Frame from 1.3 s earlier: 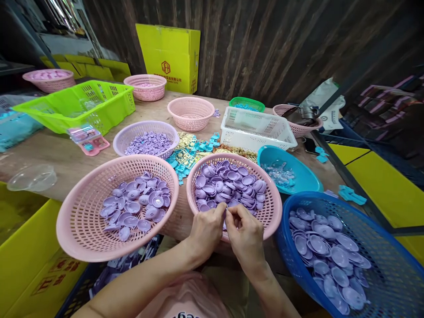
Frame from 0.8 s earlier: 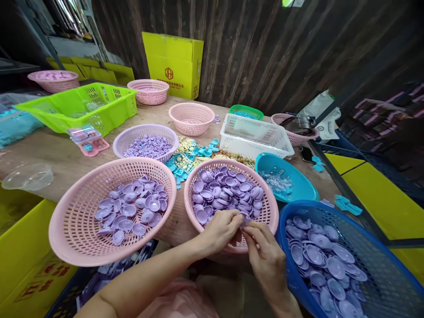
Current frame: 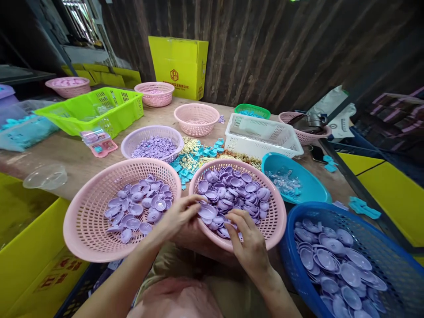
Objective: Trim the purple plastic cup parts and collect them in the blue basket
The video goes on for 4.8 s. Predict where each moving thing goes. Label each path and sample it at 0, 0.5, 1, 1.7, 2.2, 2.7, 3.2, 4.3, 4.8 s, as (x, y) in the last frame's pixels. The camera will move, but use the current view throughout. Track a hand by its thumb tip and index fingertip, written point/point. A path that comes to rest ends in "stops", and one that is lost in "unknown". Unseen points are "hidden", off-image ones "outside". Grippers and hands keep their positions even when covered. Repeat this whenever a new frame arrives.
purple plastic cup part: hidden hidden hidden hidden hidden (231, 220) (233, 239) hidden hidden
left hand: (202, 205)/(208, 203) (173, 188)/(179, 181) (208, 183)/(208, 186) (230, 191)/(230, 196) (212, 189)/(213, 191) (223, 209)/(221, 209) (222, 230)/(220, 232) (201, 188)/(202, 188) (201, 190)/(201, 191)
right hand: (230, 221)/(225, 218) (214, 199)/(212, 198) (225, 189)/(226, 194) (268, 204)/(266, 203) (316, 228)/(315, 224) (236, 246)/(230, 228) (232, 268)/(227, 259) (276, 219)/(274, 212) (218, 199)/(220, 204)

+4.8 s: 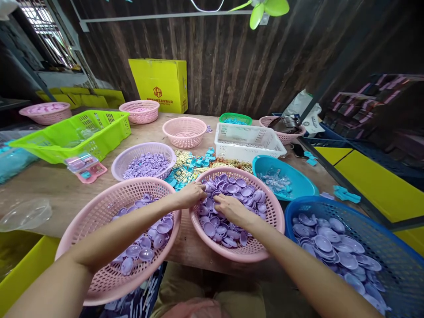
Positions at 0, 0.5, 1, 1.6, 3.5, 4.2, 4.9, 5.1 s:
left hand: (200, 202)/(200, 203) (206, 202)/(205, 202) (220, 221)/(216, 222) (200, 203)/(201, 200) (207, 200)/(210, 203) (219, 201)/(214, 202) (221, 202)/(218, 201) (231, 212)/(236, 210)
right hand: (218, 208)/(220, 213) (248, 228)/(236, 229) (244, 234)/(236, 224) (316, 229)/(316, 222) (314, 215)/(315, 208) (241, 219)/(239, 224) (244, 219)/(243, 223) (245, 222)/(242, 226)

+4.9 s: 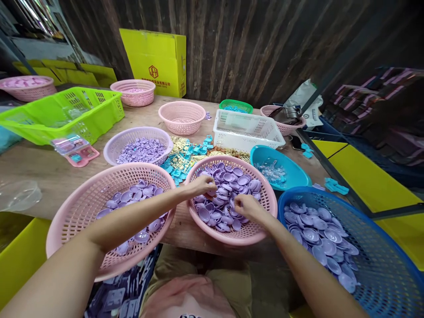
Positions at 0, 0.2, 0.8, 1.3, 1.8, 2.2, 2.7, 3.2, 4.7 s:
purple plastic cup part: (232, 204) (233, 201) (252, 216) (304, 224) hidden hidden hidden hidden hidden
left hand: (217, 190)/(215, 189) (227, 200)/(231, 198) (248, 207)/(252, 212) (274, 210)/(278, 205) (234, 187)/(233, 189) (237, 189)/(233, 189) (233, 189)/(236, 190) (243, 192)/(240, 195) (232, 184)/(237, 178)
right hand: (239, 207)/(237, 211) (239, 209)/(236, 213) (269, 223)/(256, 216) (308, 228)/(305, 232) (239, 216)/(235, 217) (230, 210)/(228, 211) (253, 207)/(249, 208) (267, 217)/(261, 216) (233, 208)/(230, 209)

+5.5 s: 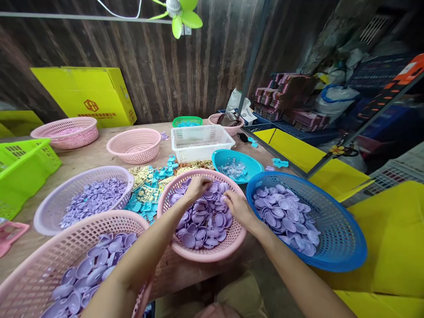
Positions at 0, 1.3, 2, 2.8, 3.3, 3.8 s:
left hand: (211, 187)/(213, 189) (216, 213)/(216, 214) (213, 216)/(215, 215) (212, 216)/(212, 218) (214, 213)/(214, 215) (210, 211)/(214, 215)
right hand: (224, 199)/(220, 197) (230, 207)/(227, 210) (233, 207)/(229, 209) (233, 207)/(228, 210) stops

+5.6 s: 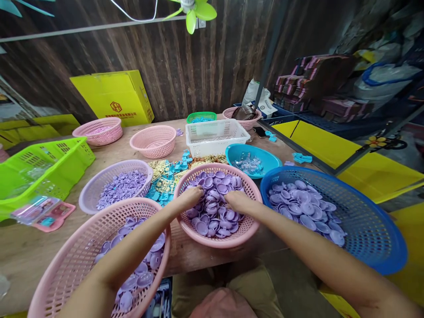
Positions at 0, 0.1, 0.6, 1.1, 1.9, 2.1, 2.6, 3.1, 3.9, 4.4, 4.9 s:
purple plastic cup part: hidden hidden hidden hidden hidden hidden hidden hidden (216, 203) (230, 202) hidden
left hand: (199, 197)/(200, 199) (199, 198)/(200, 199) (207, 200)/(201, 197) unknown
right hand: (228, 204)/(227, 205) (228, 202)/(229, 204) (225, 201)/(224, 196) (209, 201)/(206, 199) (238, 202)/(235, 201) (228, 205)/(226, 205) (222, 203)/(220, 205) (225, 205)/(223, 206) (225, 202)/(222, 204) (235, 203)/(228, 203) (271, 196)/(267, 191)

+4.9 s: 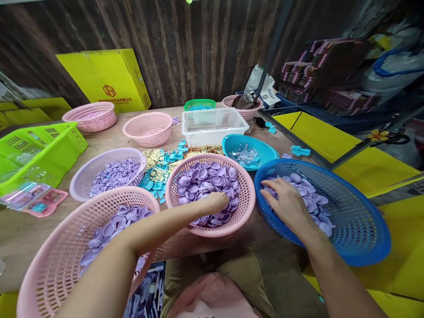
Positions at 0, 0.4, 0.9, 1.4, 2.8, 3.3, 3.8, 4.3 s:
purple plastic cup part: hidden (228, 194) (223, 193) (252, 188) hidden hidden hidden hidden
left hand: (222, 206)/(225, 209) (221, 193)/(218, 198) (217, 203)/(219, 202) (232, 209)/(233, 206) (195, 206)/(195, 206) (192, 212)/(196, 212) (193, 198)/(201, 197) (190, 197)/(193, 192)
right hand: (264, 188)/(260, 184) (236, 202)/(230, 201) (231, 197)/(228, 200) (253, 186)/(253, 190) (215, 195)/(214, 198) (218, 195)/(217, 198) (217, 195)/(217, 197) (215, 197)/(215, 201)

